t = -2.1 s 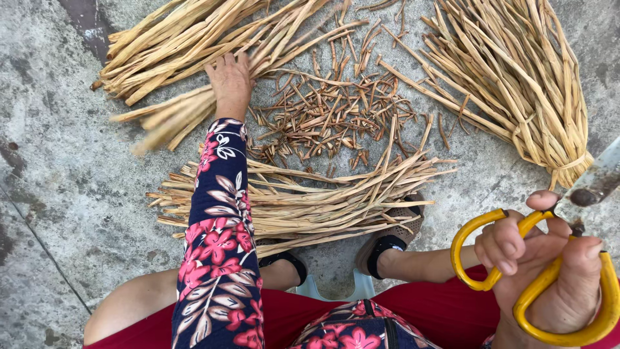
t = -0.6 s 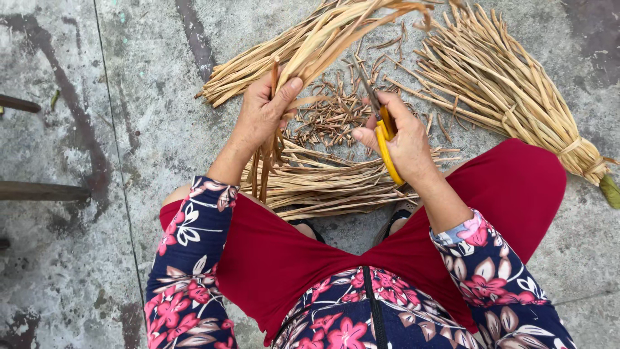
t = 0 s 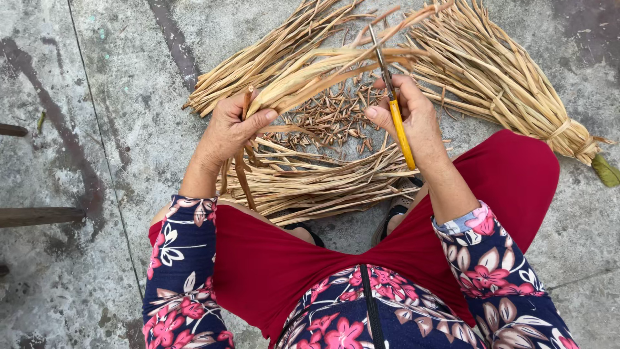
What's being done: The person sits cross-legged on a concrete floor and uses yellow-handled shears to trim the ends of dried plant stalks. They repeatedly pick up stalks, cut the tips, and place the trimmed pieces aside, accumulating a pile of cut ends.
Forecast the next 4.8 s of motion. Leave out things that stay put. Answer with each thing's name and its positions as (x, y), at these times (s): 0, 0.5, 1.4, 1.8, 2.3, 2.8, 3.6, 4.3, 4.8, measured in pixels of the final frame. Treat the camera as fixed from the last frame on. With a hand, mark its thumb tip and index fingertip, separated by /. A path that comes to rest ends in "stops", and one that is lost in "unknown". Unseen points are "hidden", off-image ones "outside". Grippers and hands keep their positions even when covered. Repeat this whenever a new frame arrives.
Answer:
yellow-handled shears: (393, 102) (402, 99) (383, 112) (401, 96) (400, 97) (405, 91) (383, 100) (389, 101) (370, 116)
bunch of dried stalks: (286, 89) (258, 83) (275, 116) (248, 102) (226, 103) (216, 109) (177, 88) (170, 85) (195, 102)
left hand: (272, 114)/(273, 108) (253, 110)/(251, 99) (263, 137)/(261, 128) (246, 125)/(245, 115) (221, 131)/(219, 117) (213, 133)/(213, 117) (173, 115)/(173, 104) (170, 108)/(174, 98) (187, 126)/(186, 116)
right hand: (366, 112)/(378, 86) (378, 107)/(384, 88) (360, 130)/(372, 94) (378, 99)/(381, 86) (386, 94)/(379, 91) (396, 82)/(388, 85) (380, 94)/(367, 97) (383, 96)/(372, 94) (360, 117)/(350, 114)

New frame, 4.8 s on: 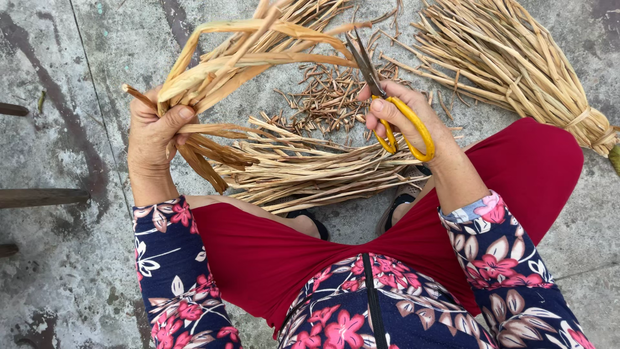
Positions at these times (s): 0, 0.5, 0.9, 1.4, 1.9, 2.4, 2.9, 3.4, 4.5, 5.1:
yellow-handled shears: (383, 101) (413, 74) (376, 99) (384, 87) (376, 102) (336, 120) (385, 87) (346, 128) (436, 79) (535, 107)
bunch of dried stalks: (199, 82) (177, 72) (145, 64) (168, 77) (157, 66) (199, 62) (224, 75) (278, 66) (241, 118) (342, 162)
left hand: (191, 109)/(189, 97) (180, 97)/(180, 88) (151, 84)/(164, 75) (165, 105)/(179, 98) (157, 62)/(167, 60) (203, 57)/(216, 53) (231, 54)/(238, 56) (296, 71)/(279, 48) (251, 72)/(252, 83) (347, 194)/(348, 151)
right hand: (372, 101)/(361, 98) (415, 68)/(397, 72) (375, 93)/(358, 99) (393, 76)/(367, 85) (375, 99)/(359, 104) (340, 116)/(321, 125) (391, 79)/(370, 87) (324, 148)/(336, 103) (443, 53)/(422, 55) (581, 70)/(538, 59)

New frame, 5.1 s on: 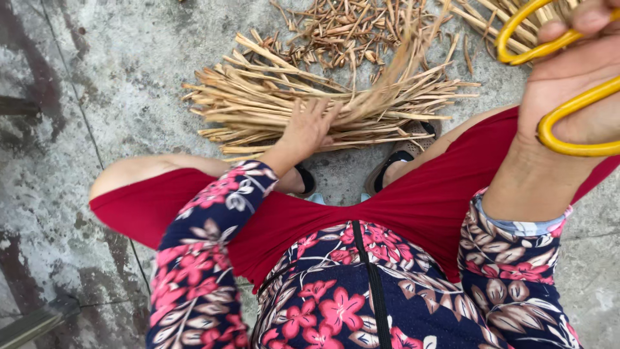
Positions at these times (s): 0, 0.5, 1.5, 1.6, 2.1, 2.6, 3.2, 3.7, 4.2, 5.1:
yellow-handled shears: (576, 73) (586, 105) (586, 166) (583, 161) (564, 117) (447, 58) (382, 38) (394, 72) (450, 46) (388, 70)
bunch of dried stalks: (334, 109) (331, 128) hidden hidden hidden hidden hidden hidden hidden hidden
bunch of dried stalks: hidden hidden (294, 10) outside outside outside (348, 13) outside outside (319, 15)
left hand: (334, 145)/(342, 97) (340, 165)/(344, 120) (278, 18)/(279, 8) (281, 12)/(279, 4) outside outside (332, 59)/(345, 48) outside/(310, 2) outside/(301, 12) (316, 0)/(322, 37)
right hand: outside/(603, 10) outside/(610, 62) outside/(594, 151) outside/(589, 146) (593, 116)/(558, 99) (447, 48)/(438, 29) (358, 32)/(366, 8) (365, 95)/(395, 36) (410, 61)/(458, 13) (356, 96)/(384, 31)

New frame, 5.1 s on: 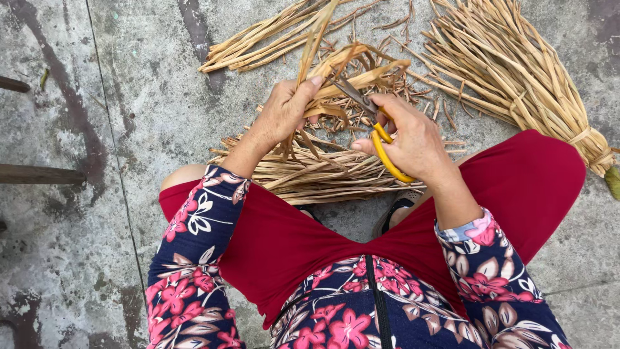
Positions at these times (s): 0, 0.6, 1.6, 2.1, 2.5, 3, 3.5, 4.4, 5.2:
yellow-handled shears: (379, 126) (408, 105) (417, 107) (403, 108) (414, 108) (365, 128) (369, 125) (370, 135) (370, 128)
bunch of dried stalks: (320, 89) (308, 96) (293, 119) (295, 121) (265, 92) (303, 104) (342, 106) (267, 71) (294, 88)
left hand: (317, 79)/(323, 105) (302, 91)/(304, 120) (285, 118)/(283, 139) (292, 125)/(287, 144) (265, 83)/(278, 104) (301, 115)/(312, 103) (332, 159)/(336, 136) (267, 76)/(274, 88) (292, 95)/(299, 110)
right hand: (354, 148)/(372, 98) (382, 117)/(391, 90) (385, 118)/(401, 76) (376, 119)/(381, 92) (390, 109)/(390, 89) (338, 124)/(338, 113) (344, 116)/(350, 96) (345, 157)/(358, 110) (341, 147)/(360, 99)

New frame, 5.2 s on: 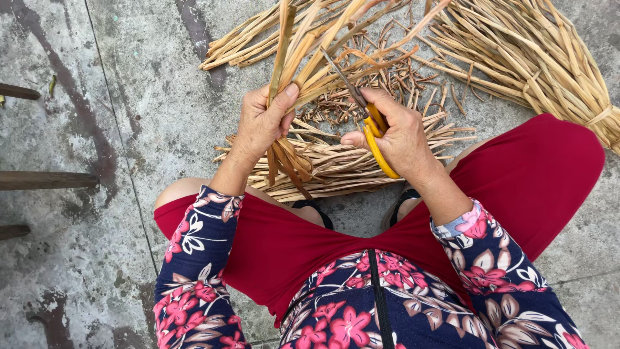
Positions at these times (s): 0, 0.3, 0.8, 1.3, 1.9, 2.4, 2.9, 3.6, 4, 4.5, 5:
yellow-handled shears: (372, 120) (393, 106) (371, 120) (366, 124) (380, 112) (378, 114) (385, 101) (382, 106) (381, 114) (393, 98) (396, 100)
bunch of dried stalks: (293, 82) (266, 67) (269, 72) (270, 78) (262, 74) (271, 87) (258, 83) (256, 89) (196, 79) (179, 91) (154, 89)
left hand: (291, 89)/(299, 104) (264, 76)/(272, 94) (267, 79)/(274, 96) (269, 83)/(274, 104) (260, 83)/(266, 102) (265, 97)/(266, 122) (251, 95)/(255, 120) (248, 104)/(250, 124) (185, 87)/(206, 97) (166, 103)/(192, 109) (139, 103)/(170, 106)
right hand: (342, 140)/(361, 91) (364, 118)/(375, 87) (345, 134)/(354, 100) (344, 140)/(350, 107) (357, 125)/(362, 100) (353, 128)/(359, 99) (366, 111)/(367, 97) (367, 109)/(362, 101) (364, 118)/(363, 104) (378, 100)/(375, 92) (394, 97)/(375, 94)

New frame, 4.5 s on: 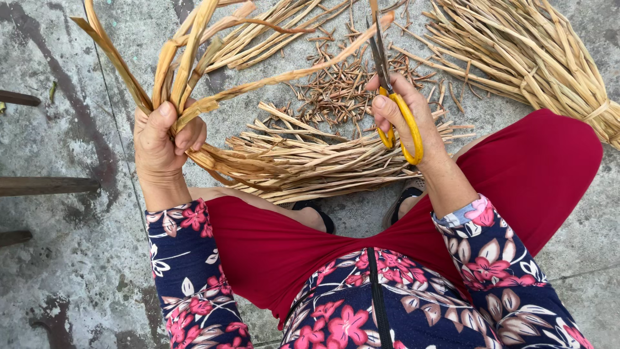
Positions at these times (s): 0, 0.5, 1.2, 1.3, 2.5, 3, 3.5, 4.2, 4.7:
yellow-handled shears: (388, 95) (391, 96) (403, 88) (406, 83) (389, 85) (420, 78) (360, 115) (378, 95) (452, 67)
bunch of dried stalks: (176, 92) (151, 91) (171, 98) (166, 97) (225, 117) (240, 64) (194, 89) (243, 95) (180, 141)
left hand: (163, 104)/(189, 110) (136, 105)/(167, 108) (157, 116)/(182, 105) (152, 113)/(181, 111) (224, 119)/(230, 133) (232, 33)/(249, 64) (187, 83)/(219, 90) (235, 101)/(255, 114) (130, 110)/(155, 122)
right hand: (374, 97)/(371, 89) (390, 93)/(371, 91) (421, 76)/(384, 83) (423, 74)/(388, 79) (395, 83)/(382, 85) (433, 66)/(413, 75) (368, 111)/(339, 111) (394, 81)/(363, 89) (476, 50)/(449, 51)

